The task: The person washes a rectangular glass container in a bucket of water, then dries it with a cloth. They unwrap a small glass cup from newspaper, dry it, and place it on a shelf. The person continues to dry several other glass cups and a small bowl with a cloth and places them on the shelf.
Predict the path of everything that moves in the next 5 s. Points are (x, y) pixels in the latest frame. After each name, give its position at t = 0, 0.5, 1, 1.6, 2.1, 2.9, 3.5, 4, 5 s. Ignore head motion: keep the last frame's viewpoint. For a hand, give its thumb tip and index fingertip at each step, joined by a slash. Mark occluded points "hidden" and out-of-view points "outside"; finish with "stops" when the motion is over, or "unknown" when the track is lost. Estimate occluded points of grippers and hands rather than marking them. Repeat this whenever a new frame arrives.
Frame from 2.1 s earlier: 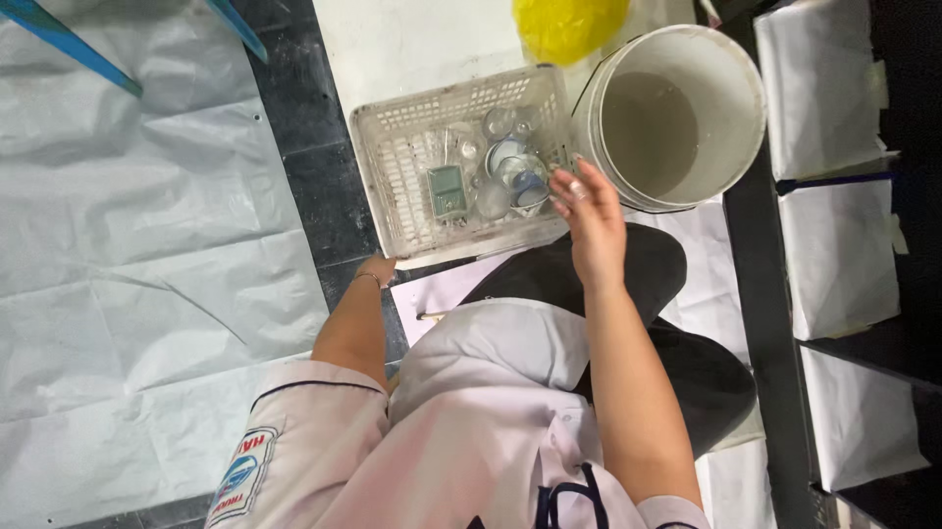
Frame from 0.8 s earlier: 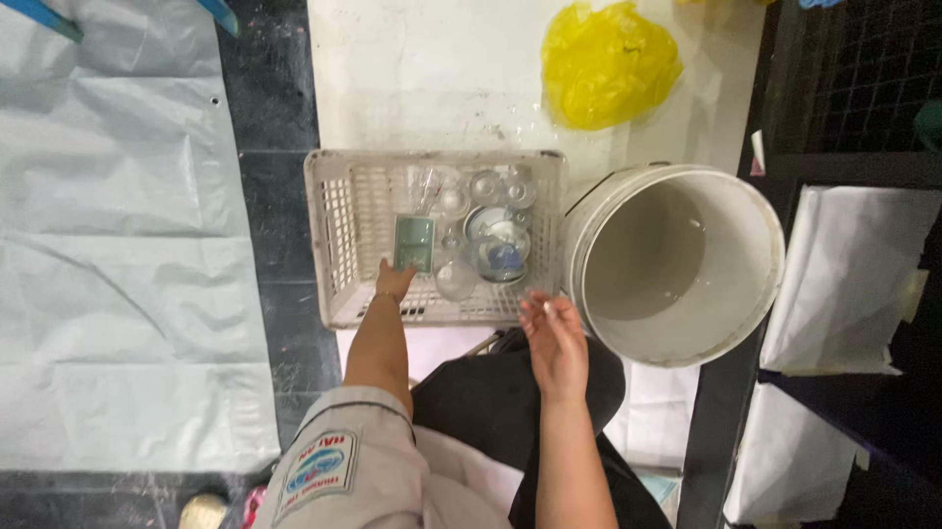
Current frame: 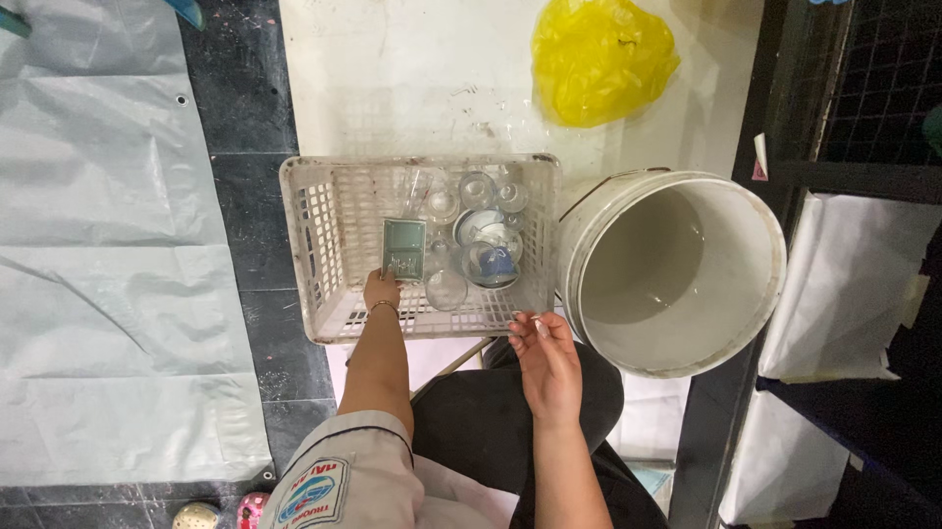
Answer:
green rectangular divided dish: (403, 250) (412, 259) (407, 267) (388, 273) (580, 334) (578, 278) (584, 262) (638, 239) (574, 277)
left hand: (391, 267)/(385, 267) (397, 276)/(394, 274) (391, 283)/(382, 281) (368, 277)/(368, 274) (509, 311)/(506, 297) (551, 346)/(546, 335) (561, 342)/(553, 330) (559, 354)/(555, 343) (565, 355)/(560, 346)
right hand: (543, 329)/(539, 321) (548, 333)/(549, 318) (548, 327)/(546, 314) (527, 322)/(528, 302) (584, 301)/(594, 275) (566, 268)/(575, 263) (559, 256)/(561, 248) (619, 243)/(616, 236) (567, 265)/(564, 263)

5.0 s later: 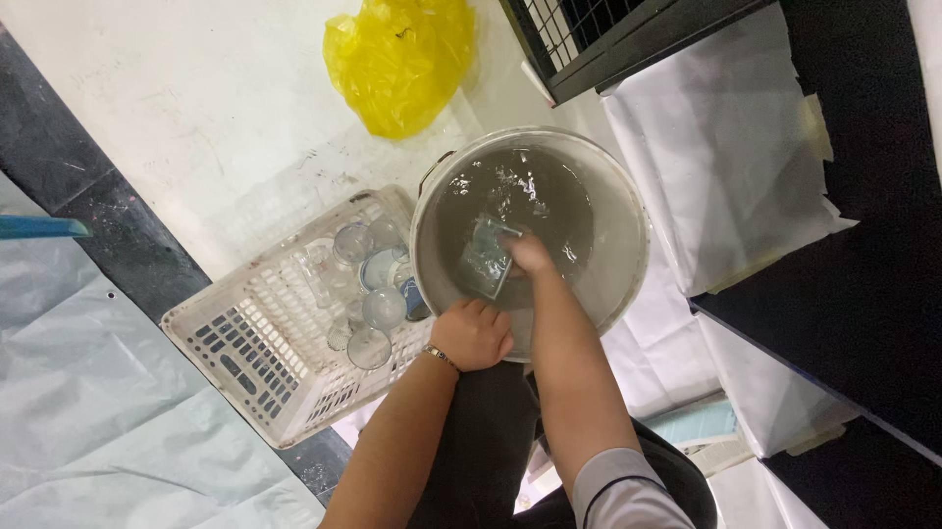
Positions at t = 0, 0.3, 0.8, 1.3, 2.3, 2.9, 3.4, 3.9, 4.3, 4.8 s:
green rectangular divided dish: (489, 256) (487, 222) (522, 220) (498, 221) (493, 243) (497, 210) (517, 232) (491, 255) (499, 238) (504, 201)
left hand: (507, 333)/(497, 329) (509, 336)/(496, 329) (508, 334)/(497, 328) (504, 324)/(492, 319) (496, 318)/(485, 315) (498, 310)/(489, 305) (499, 304)/(483, 285) (500, 321)/(478, 303) (503, 325)/(478, 315) (500, 322)/(473, 317)
right hand: (500, 236)/(501, 233) (508, 211)/(500, 209) (546, 190)/(519, 169) (512, 203)/(507, 195) (504, 246)/(507, 243) (518, 219)/(529, 203) (541, 246)/(547, 220) (514, 259)/(508, 243) (507, 244)/(512, 228) (526, 210)/(542, 182)

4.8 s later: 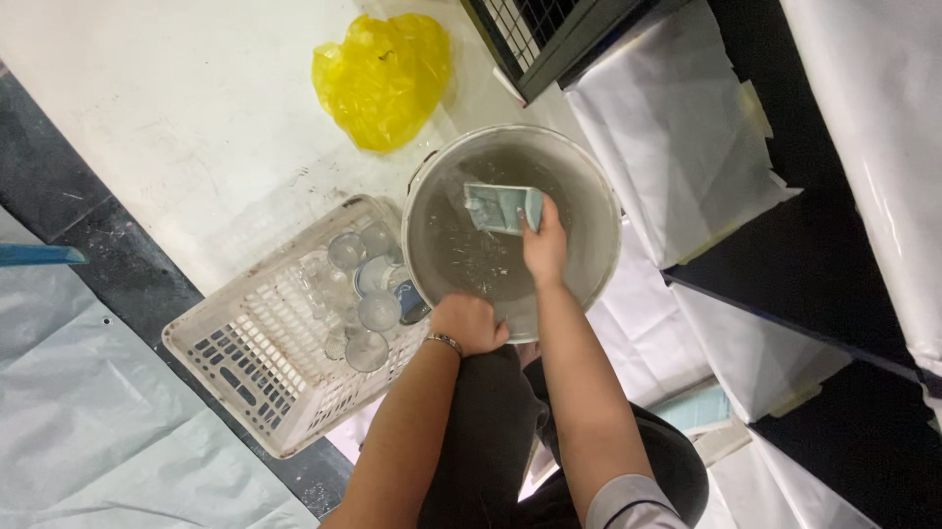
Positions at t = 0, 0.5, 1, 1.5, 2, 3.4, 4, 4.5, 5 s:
green rectangular divided dish: (502, 209) (483, 262) (475, 246) (547, 267) (590, 321) (533, 310) (457, 274) (554, 225) (504, 169)
left hand: (504, 325)/(478, 322) (504, 327)/(479, 319) (507, 324)/(483, 317) (503, 314)/(480, 310) (499, 314)/(476, 309) (508, 318)/(483, 258) (428, 286)/(436, 259) (528, 237)/(541, 220) (494, 183)/(493, 164)
right hand: (523, 217)/(537, 189) (502, 261)/(492, 253) (498, 249)/(505, 223) (581, 290)/(573, 266) (643, 347)/(640, 349) (568, 321)/(548, 294) (555, 267)/(569, 222) (643, 454)/(648, 430) outside

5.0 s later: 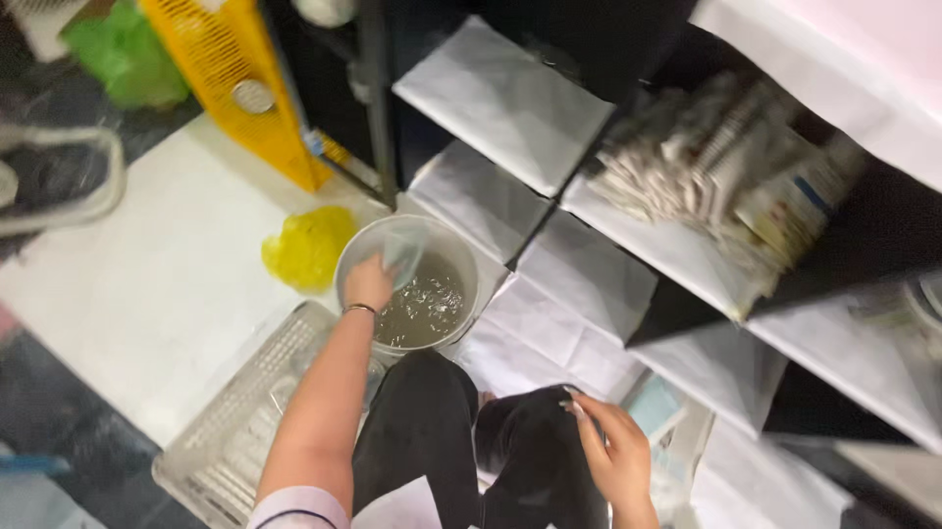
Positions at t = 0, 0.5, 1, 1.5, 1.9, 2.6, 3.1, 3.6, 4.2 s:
green rectangular divided dish: (400, 257) (366, 242) (377, 284) (359, 315) (493, 392) (487, 389) (593, 428) (684, 396) hidden
left hand: (396, 266)/(394, 258) (384, 258)/(375, 250) (353, 302)/(349, 295) (368, 331)/(356, 328) (445, 384)/(458, 378) (467, 387)/(460, 369) (517, 425)/(526, 408) (481, 410)/(489, 412) (476, 427)/(481, 419)
right hand: (576, 409)/(573, 391) (566, 462)/(565, 428) outside/(602, 492) (450, 353)/(457, 308) (529, 418)/(547, 364) (539, 435)/(563, 390) (624, 443)/(617, 439) (687, 409)/(662, 401) (633, 326)/(623, 332)

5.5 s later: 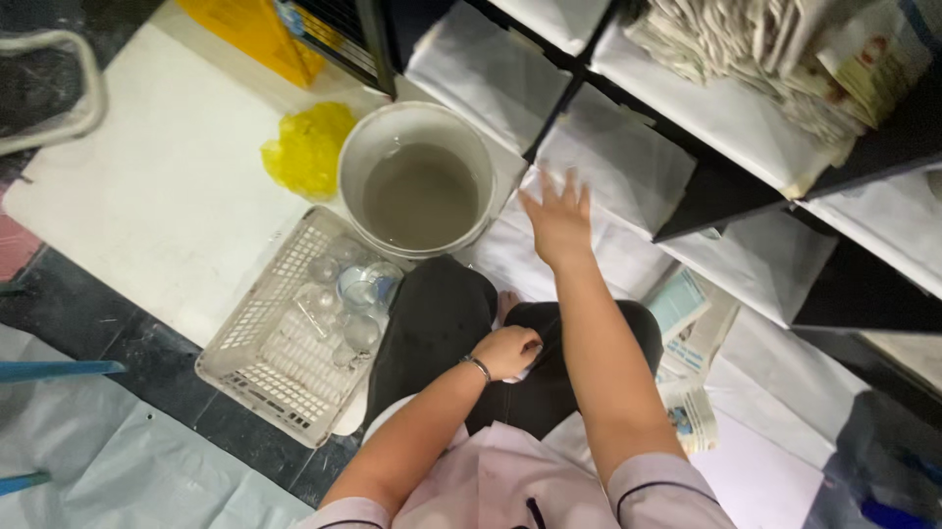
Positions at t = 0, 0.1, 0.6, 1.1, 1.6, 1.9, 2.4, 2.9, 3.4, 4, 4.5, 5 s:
small cup wrapped in newspaper: (344, 354) (344, 354) (344, 354) (344, 354) (344, 354) (344, 354) (344, 354) (344, 354) (344, 354) (350, 319) (348, 317) (336, 335)
left hand: (538, 350)/(536, 348) (536, 351)/(535, 348) (375, 191)/(394, 176) (379, 386)/(370, 377) (396, 397)/(383, 393) (409, 383)/(399, 364) (414, 377)/(387, 373) (415, 374)/(389, 378) (408, 349)/(376, 369) (410, 352)/(375, 370) (407, 357)/(385, 372) (387, 366)/(374, 386)
right hand: (524, 226)/(520, 176) (514, 234)/(524, 201) (633, 315)/(637, 298) (579, 309)/(578, 292) (596, 324)/(595, 309) (594, 322)/(592, 308) (605, 296)/(602, 283) (623, 284)/(621, 273) (611, 281)/(611, 267) (615, 289)/(613, 275) (608, 292)/(607, 278) (600, 281)/(601, 269)

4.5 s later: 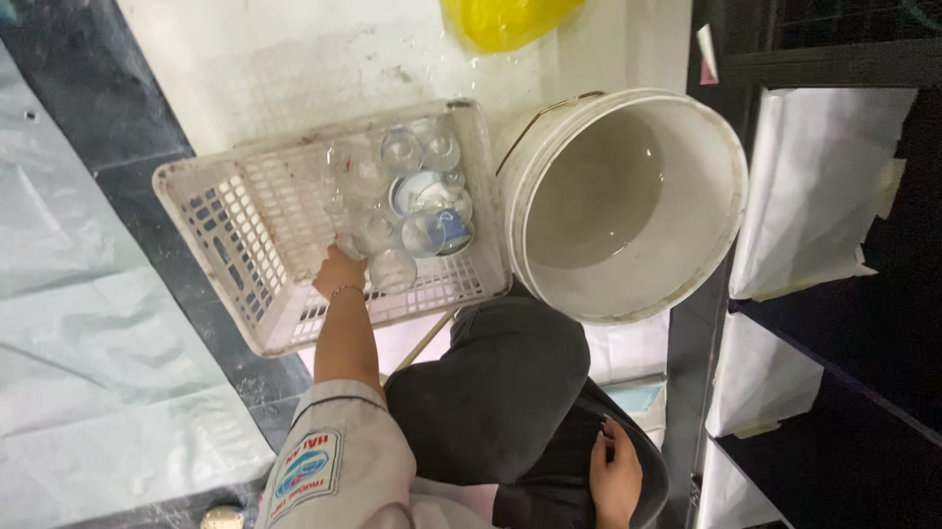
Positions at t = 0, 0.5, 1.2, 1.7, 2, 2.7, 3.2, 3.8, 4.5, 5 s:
small cup wrapped in newspaper: (350, 245) (323, 267) outside outside outside outside outside outside outside outside
left hand: (368, 262)/(334, 252) (342, 263)/(311, 264) (443, 444)/(454, 410) outside (436, 468)/(458, 412) outside outside outside outside outside
right hand: (602, 440)/(613, 423) (610, 433)/(620, 418) (549, 524)/(600, 500) outside outside outside outside outside outside outside

